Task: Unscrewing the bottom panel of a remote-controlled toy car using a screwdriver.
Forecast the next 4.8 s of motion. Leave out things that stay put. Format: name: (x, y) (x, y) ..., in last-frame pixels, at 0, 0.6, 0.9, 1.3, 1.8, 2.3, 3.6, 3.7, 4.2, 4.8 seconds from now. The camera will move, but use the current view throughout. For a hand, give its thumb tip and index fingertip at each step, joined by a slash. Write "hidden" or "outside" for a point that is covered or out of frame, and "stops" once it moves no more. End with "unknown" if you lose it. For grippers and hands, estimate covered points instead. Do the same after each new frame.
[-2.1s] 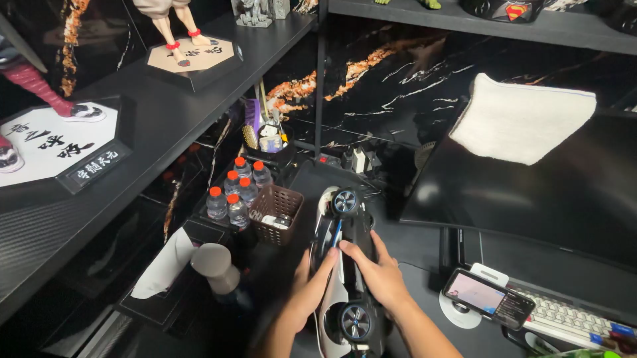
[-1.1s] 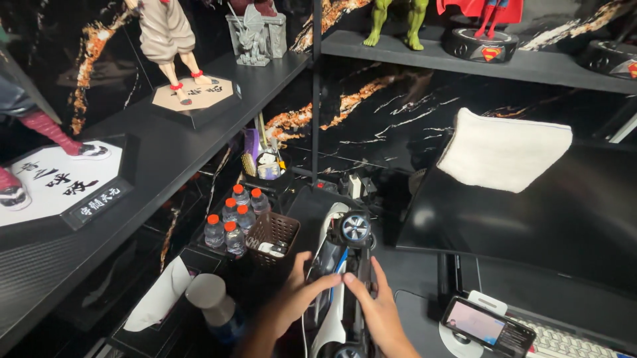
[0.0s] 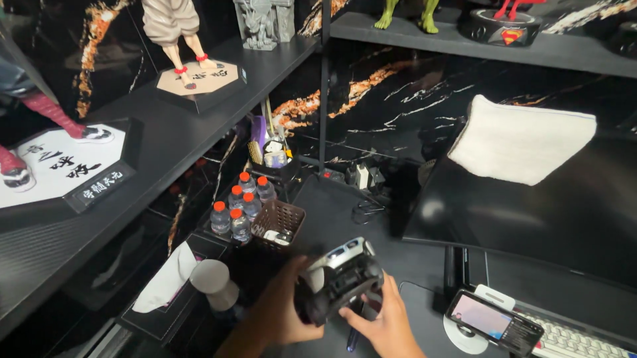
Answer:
remote-controlled toy car: (339, 283) (346, 305) (344, 302) (341, 300) (343, 332) (344, 349) (323, 331) (322, 330) (317, 330) (299, 330)
left hand: (319, 324)/(302, 259) (339, 330)/(316, 265) (335, 325)/(319, 261) (324, 270)/(304, 241) (303, 277)/(298, 296) (305, 279)/(303, 295) (297, 341)/(286, 325) (297, 346)/(289, 326) (289, 319)/(294, 309) outside/(265, 346)
right hand: (344, 311)/(369, 264) (354, 336)/(357, 270) (349, 327)/(357, 266) (354, 275)/(351, 262) (384, 329)/(383, 327) (375, 329)/(371, 336) (363, 344)/(357, 344) (361, 347)/(354, 347) (350, 347)/(348, 354) (324, 338)/(303, 305)

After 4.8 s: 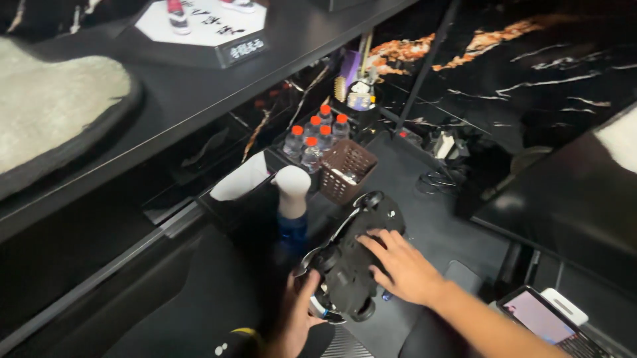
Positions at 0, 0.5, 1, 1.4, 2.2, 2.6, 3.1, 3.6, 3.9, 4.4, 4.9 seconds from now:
remote-controlled toy car: (350, 259) (351, 264) (393, 268) (419, 291) (420, 288) (415, 285) (435, 277) (443, 276) (446, 279) (454, 282) (456, 283)
left hand: (313, 275)/(314, 262) (322, 296)/(309, 268) (357, 234)/(355, 238) (397, 245)/(390, 243) (409, 258)/(401, 236) (394, 244)/(395, 240) (425, 234)/(418, 226) (437, 231)/(431, 220) (437, 230)/(430, 219) (446, 231)/(436, 217) (452, 235)/(441, 223)
right hand: (373, 274)/(361, 238) (386, 286)/(337, 225) (403, 307)/(415, 221) (422, 333)/(454, 259) (405, 324)/(437, 243) (411, 324)/(439, 242) (432, 317)/(470, 235) (432, 318)/(484, 237) (437, 318)/(497, 242) (445, 320)/(507, 245) (450, 322)/(512, 254)

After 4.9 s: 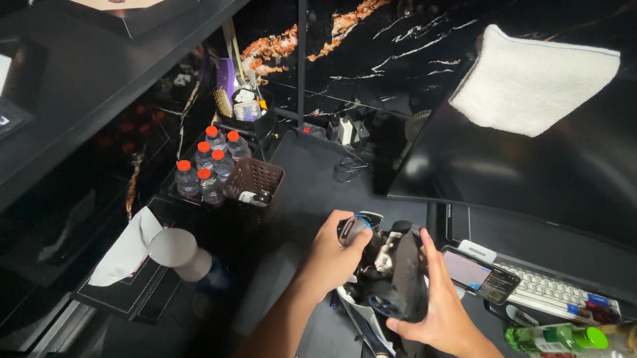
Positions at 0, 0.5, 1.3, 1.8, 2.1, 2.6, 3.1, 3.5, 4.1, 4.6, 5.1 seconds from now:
remote-controlled toy car: (384, 278) (396, 280) (398, 260) (364, 283) (355, 289) (335, 296) (327, 299) (325, 303) (336, 301) (358, 319) (346, 290)
left hand: (368, 231)/(356, 220) (396, 213)/(378, 213) (389, 204)/(386, 202) (326, 244)/(330, 227) (303, 248)/(309, 235) (293, 260)/(300, 248) (289, 263)/(298, 250) (291, 267)/(299, 254) (326, 278)/(311, 252) (310, 288)/(307, 265) (266, 280)/(278, 258)
right hand: (389, 321)/(424, 230) (442, 287)/(420, 253) (420, 287)/(435, 218) (374, 320)/(396, 227) (358, 318)/(368, 221) (333, 329)/(332, 237) (326, 333)/(323, 245) (326, 338)/(322, 250) (325, 337)/(343, 258) (422, 319)/(432, 321) (409, 301)/(414, 272)

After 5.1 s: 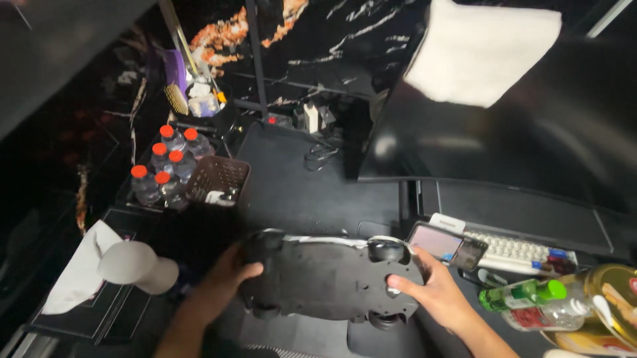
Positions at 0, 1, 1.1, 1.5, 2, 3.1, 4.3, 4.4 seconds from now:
remote-controlled toy car: (328, 278) (324, 254) (328, 248) (319, 226) (299, 225) (316, 244) (341, 246) (340, 246)
left hand: (247, 280)/(257, 256) (316, 288)/(296, 210) (331, 291)/(310, 211) (316, 257)/(287, 199) (309, 219)/(278, 188) (255, 189)/(254, 202) (293, 194)/(285, 197) (289, 194)/(282, 200)
right hand: (390, 281)/(393, 251) (335, 283)/(337, 223) (324, 278)/(331, 218) (325, 240)/(338, 199) (303, 206)/(324, 194) (323, 236)/(320, 209) (347, 233)/(334, 223) (344, 232)/(333, 225)

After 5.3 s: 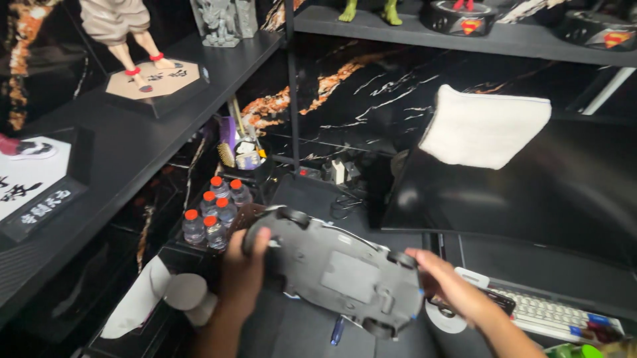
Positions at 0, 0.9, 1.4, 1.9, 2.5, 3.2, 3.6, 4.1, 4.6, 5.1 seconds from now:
remote-controlled toy car: (336, 271) (349, 260) (345, 258) (375, 270) (351, 273) (345, 255) (335, 255) (324, 266) (320, 248) (337, 311)
blue and red screwdriver: (338, 329) (338, 329) (338, 329) (338, 329) (338, 329) (338, 329) (338, 329) (338, 329) (351, 320) (422, 276)
left hand: (268, 233)/(266, 235) (288, 245)/(276, 240) (282, 239)/(268, 240) (358, 285)/(351, 218) (346, 294)/(336, 245) (343, 266)/(330, 217) (300, 239)/(285, 224) (270, 266)/(257, 266) (265, 248)/(258, 246) (285, 288)/(274, 281)
right hand: (421, 255)/(404, 255) (420, 240)/(411, 248) (411, 260)/(407, 246) (375, 293)/(381, 245) (365, 295)/(363, 248) (357, 268)/(365, 247) (385, 274)/(385, 269) (404, 304)/(393, 306) (360, 332)/(360, 319) (412, 282)/(411, 292)

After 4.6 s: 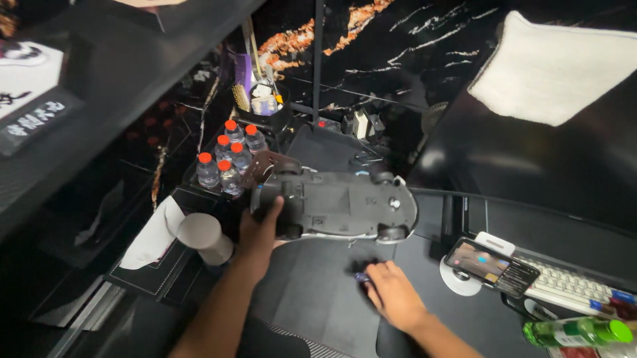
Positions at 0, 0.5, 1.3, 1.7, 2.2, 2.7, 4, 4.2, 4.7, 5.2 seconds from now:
remote-controlled toy car: (333, 206) (347, 269) (348, 288) (351, 292) (358, 276) (373, 283) stops
blue and red screwdriver: (362, 277) (441, 239) (379, 228) (378, 233) (444, 245) (499, 279) (535, 275) (518, 284) (497, 300) (516, 291)
left hand: (277, 202)/(269, 201) (295, 243)/(284, 237) (305, 256)/(296, 251) (305, 256)/(291, 235) (403, 277)/(403, 260) (442, 292)/(445, 285) (439, 287)/(437, 285) (439, 287)/(434, 285) (440, 294)/(437, 291) (417, 326)/(415, 271)
right hand: (368, 290)/(369, 279) (425, 246)/(423, 256) (379, 246)/(382, 239) (382, 251)/(381, 249) (420, 270)/(415, 263) (451, 289)/(445, 287) (491, 286)/(491, 286) (493, 286)/(488, 301) (483, 307)/(486, 322) (498, 306)/(494, 308)

